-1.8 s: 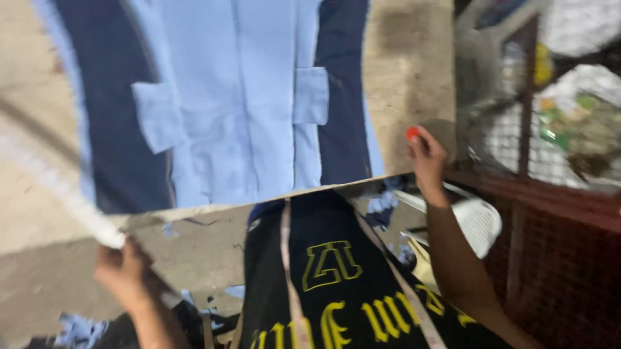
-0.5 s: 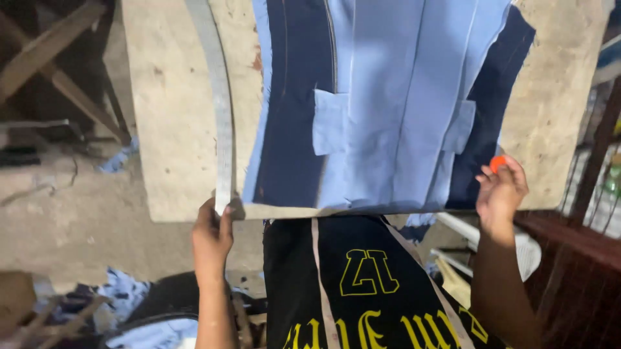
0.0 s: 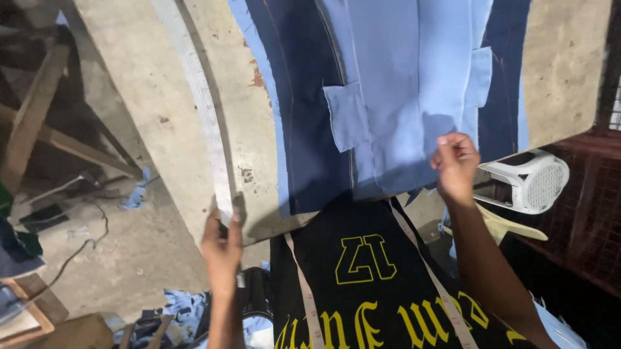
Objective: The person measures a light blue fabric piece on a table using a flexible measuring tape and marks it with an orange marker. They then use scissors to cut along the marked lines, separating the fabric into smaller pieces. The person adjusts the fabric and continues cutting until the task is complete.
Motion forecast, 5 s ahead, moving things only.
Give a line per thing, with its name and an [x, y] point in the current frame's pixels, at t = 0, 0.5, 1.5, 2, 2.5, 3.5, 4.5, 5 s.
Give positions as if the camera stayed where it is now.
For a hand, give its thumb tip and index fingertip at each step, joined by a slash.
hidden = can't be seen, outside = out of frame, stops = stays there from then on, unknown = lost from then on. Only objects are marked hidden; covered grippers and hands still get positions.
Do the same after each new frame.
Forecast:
curved metal ruler: [202, 92] [287, 88] [300, 100] [302, 109] [301, 107] [298, 104] [303, 91] [302, 91]
orange tailor's chalk: [445, 118] [342, 127] hidden hidden hidden hidden hidden hidden
left hand: [237, 213]/[227, 204] [299, 221]/[287, 208] [299, 244]/[310, 255] [304, 243]/[314, 254] [304, 239]/[316, 247] [301, 236]/[310, 250] [311, 225]/[322, 240] [310, 235]/[320, 239]
right hand: [442, 138]/[444, 138] [319, 132]/[318, 101] [302, 140]/[299, 100] [304, 140]/[301, 99] [307, 140]/[304, 104] [303, 139]/[302, 98] [304, 118]/[303, 77] [305, 114]/[302, 74]

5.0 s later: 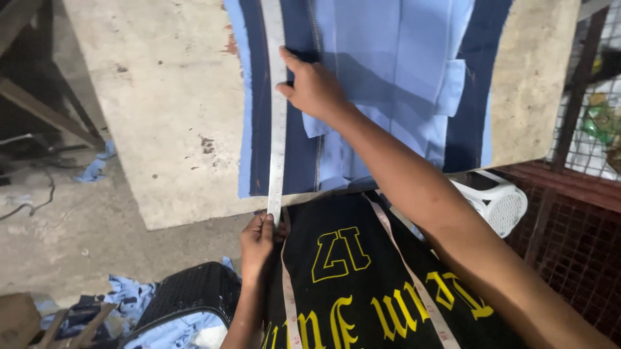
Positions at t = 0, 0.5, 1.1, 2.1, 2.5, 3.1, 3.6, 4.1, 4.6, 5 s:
curved metal ruler: [278, 60] [274, 62] [274, 60] [270, 60] [273, 55] [271, 47] [272, 46] [278, 67] [285, 92] [278, 121]
orange tailor's chalk: hidden hidden hidden [283, 146] [256, 67] hidden hidden [286, 219] [299, 254] [271, 234]
left hand: [269, 216]/[280, 222] [264, 217]/[274, 229] [263, 216]/[275, 224] [273, 150]/[279, 150] [253, 69]/[247, 80] outside/[247, 11] [255, 48]/[251, 64] [278, 222]/[280, 225] [294, 259]/[296, 261] [265, 240]/[270, 240]
right hand: [280, 89]/[281, 46] [277, 89]/[281, 47] [276, 89]/[281, 47] [282, 135]/[265, 114] [277, 71]/[266, 11] [279, 77]/[267, 15] [278, 78]/[268, 16] [281, 77]/[271, 22] [288, 64]/[289, 31] [281, 120]/[296, 84]

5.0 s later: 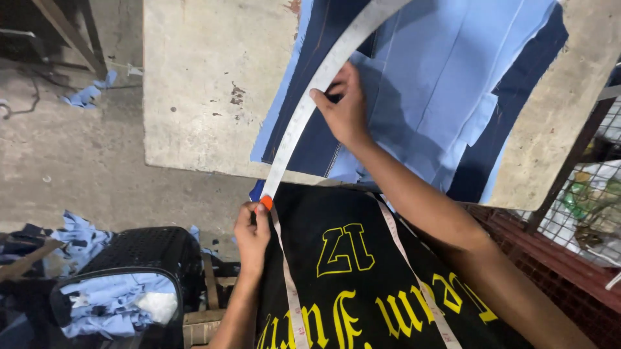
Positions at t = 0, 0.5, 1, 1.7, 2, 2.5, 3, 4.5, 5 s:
curved metal ruler: [314, 89] [299, 100] [297, 103] [296, 105] [295, 107] [300, 97] [293, 105] [186, 3] [186, 3]
orange tailor's chalk: [266, 203] [267, 210] [269, 211] [265, 209] [266, 141] [311, 43] [271, 144] hidden hidden
left hand: [259, 207]/[263, 209] [260, 215]/[265, 218] [263, 215]/[268, 218] [257, 213]/[263, 216] [263, 148]/[270, 137] [303, 45]/[298, 54] [273, 144]/[269, 155] unknown
right hand: [313, 92]/[340, 61] [298, 98]/[333, 43] [298, 99]/[331, 44] [297, 100]/[330, 44] [295, 101]/[329, 44] [295, 100]/[332, 43] [293, 99]/[330, 41] [586, 49]/[612, 35] outside

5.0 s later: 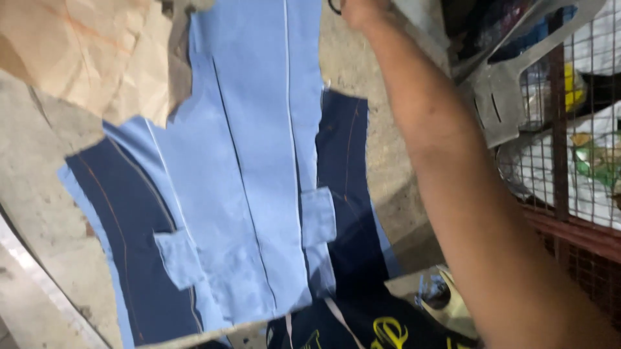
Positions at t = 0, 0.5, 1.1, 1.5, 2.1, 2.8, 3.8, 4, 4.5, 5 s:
orange tailor's chalk: hidden outside [364, 290] [362, 283] [364, 286] [366, 282] [366, 283] [365, 281] stops
large black-handled scissors: [335, 6] [433, 179] [428, 331] [431, 317] [419, 318] [403, 306] [405, 308] [398, 294] [393, 281] [389, 269]
right hand: [346, 29]/[356, 31] [426, 198]/[431, 197] outside/[422, 345] outside/[433, 335] outside/[419, 331] [409, 342]/[402, 313] [405, 339]/[405, 328] [397, 326]/[400, 316] [393, 313]/[394, 299] [388, 301]/[390, 292]

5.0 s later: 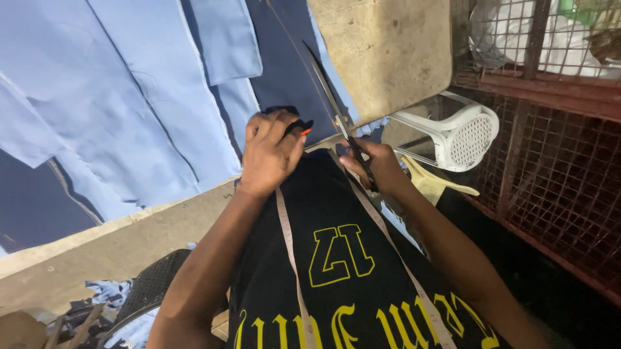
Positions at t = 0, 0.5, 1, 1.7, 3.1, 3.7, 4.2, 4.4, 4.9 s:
orange tailor's chalk: [306, 132] [304, 130] [287, 80] [259, 26] [255, 26] [251, 22] [246, 18] stops
large black-handled scissors: [342, 122] [333, 108] [326, 97] [300, 77] outside outside outside outside outside
left hand: [307, 135]/[302, 131] [303, 132]/[299, 132] [288, 81]/[280, 83] [258, 30]/[256, 24] [253, 27]/[251, 24] [245, 19]/[248, 12] [245, 19]/[244, 15] stops
right hand: [342, 160]/[344, 150] [332, 149]/[337, 138] [318, 136]/[327, 133] [287, 123]/[302, 125] [246, 36]/[249, 47] outside/[254, 14] outside outside outside

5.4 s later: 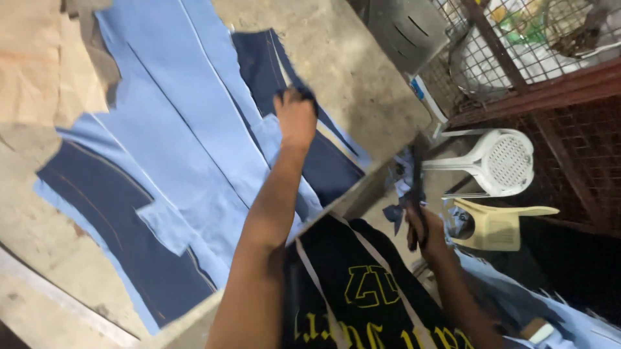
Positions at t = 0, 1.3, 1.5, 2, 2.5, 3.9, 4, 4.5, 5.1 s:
large black-handled scissors: [414, 194] outside outside outside outside [127, 342] [124, 339] outside [142, 343]
left hand: [312, 103]/[309, 103] outside outside [143, 336]/[138, 328] [132, 338]/[130, 340] [127, 341]/[128, 337] [126, 340]/[128, 337] [132, 313]/[131, 306] [105, 308]/[106, 306]
right hand: [409, 210]/[405, 221] outside outside outside outside outside outside outside outside

